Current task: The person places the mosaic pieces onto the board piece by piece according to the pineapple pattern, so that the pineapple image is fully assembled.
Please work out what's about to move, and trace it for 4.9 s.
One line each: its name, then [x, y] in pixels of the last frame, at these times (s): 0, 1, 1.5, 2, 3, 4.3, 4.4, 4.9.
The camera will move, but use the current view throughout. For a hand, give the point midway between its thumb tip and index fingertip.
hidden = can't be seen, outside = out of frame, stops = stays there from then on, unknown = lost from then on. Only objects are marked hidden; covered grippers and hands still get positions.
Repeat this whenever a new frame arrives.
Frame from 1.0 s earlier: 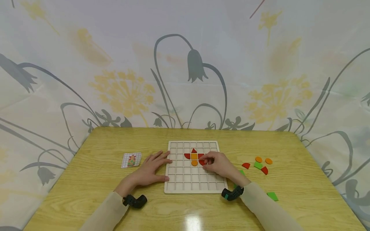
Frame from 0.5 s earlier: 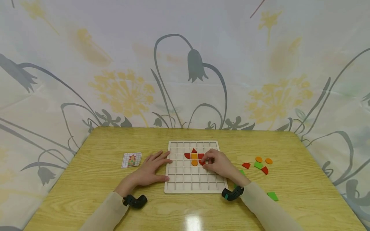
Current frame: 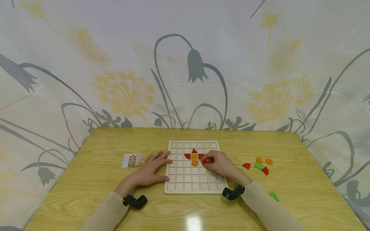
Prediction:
right hand: [204, 163] [205, 161] [204, 158] [202, 159] [210, 155] [265, 169] [266, 169] [265, 172]

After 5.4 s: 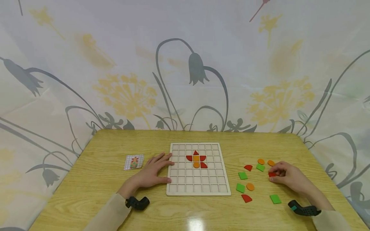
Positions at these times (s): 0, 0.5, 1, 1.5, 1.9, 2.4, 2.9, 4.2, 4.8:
red quarter-circle tile: [272, 175] [268, 167] [226, 166] [203, 165] [198, 164] [192, 163] [189, 164] stops
right hand: [269, 175] [263, 166] [226, 167] [203, 164] [198, 162] [194, 163] [191, 166] [206, 156] [253, 157]

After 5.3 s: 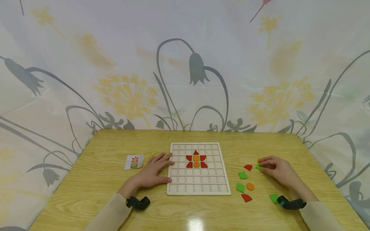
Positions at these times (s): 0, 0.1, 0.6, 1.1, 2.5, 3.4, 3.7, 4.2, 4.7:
green square tile: [260, 167] [259, 167] [259, 166] [232, 166] [198, 172] stops
right hand: [259, 167] [259, 167] [258, 165] [232, 167] [201, 173] [200, 172] [205, 167] [245, 158] [272, 159]

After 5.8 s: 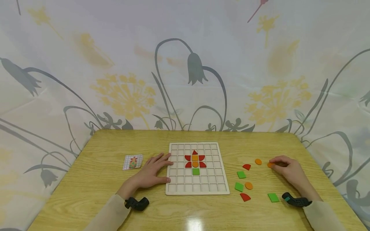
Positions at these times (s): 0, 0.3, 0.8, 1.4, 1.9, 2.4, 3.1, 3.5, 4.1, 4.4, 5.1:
orange round tile: [270, 165] [273, 163] [264, 158] [231, 162] [213, 170] [205, 172] stops
right hand: [270, 162] [273, 160] [263, 157] [232, 164] [213, 172] [206, 174] [207, 172] [219, 166] [254, 159] [257, 160] [258, 161]

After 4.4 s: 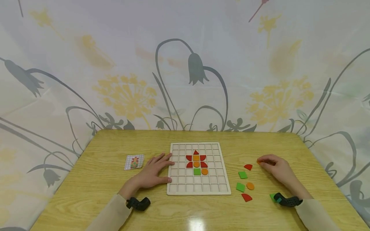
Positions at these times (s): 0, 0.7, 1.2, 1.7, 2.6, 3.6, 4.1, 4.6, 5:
orange round tile: [260, 162] [259, 162] [258, 161] [231, 159] [190, 174] stops
right hand: [259, 160] [259, 161] [256, 160] [231, 160] [191, 174] [191, 172] [201, 166] [229, 170] [244, 178]

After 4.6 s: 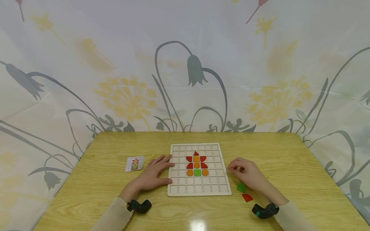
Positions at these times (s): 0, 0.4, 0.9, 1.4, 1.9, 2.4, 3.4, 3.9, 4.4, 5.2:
orange round tile: [251, 186] [251, 186] [250, 186] [250, 186] [249, 178] [225, 177] [199, 181] stops
right hand: [229, 170] [245, 178] [249, 185] [250, 186] [246, 176] [224, 175] [201, 181] [200, 181] [213, 174] [246, 173]

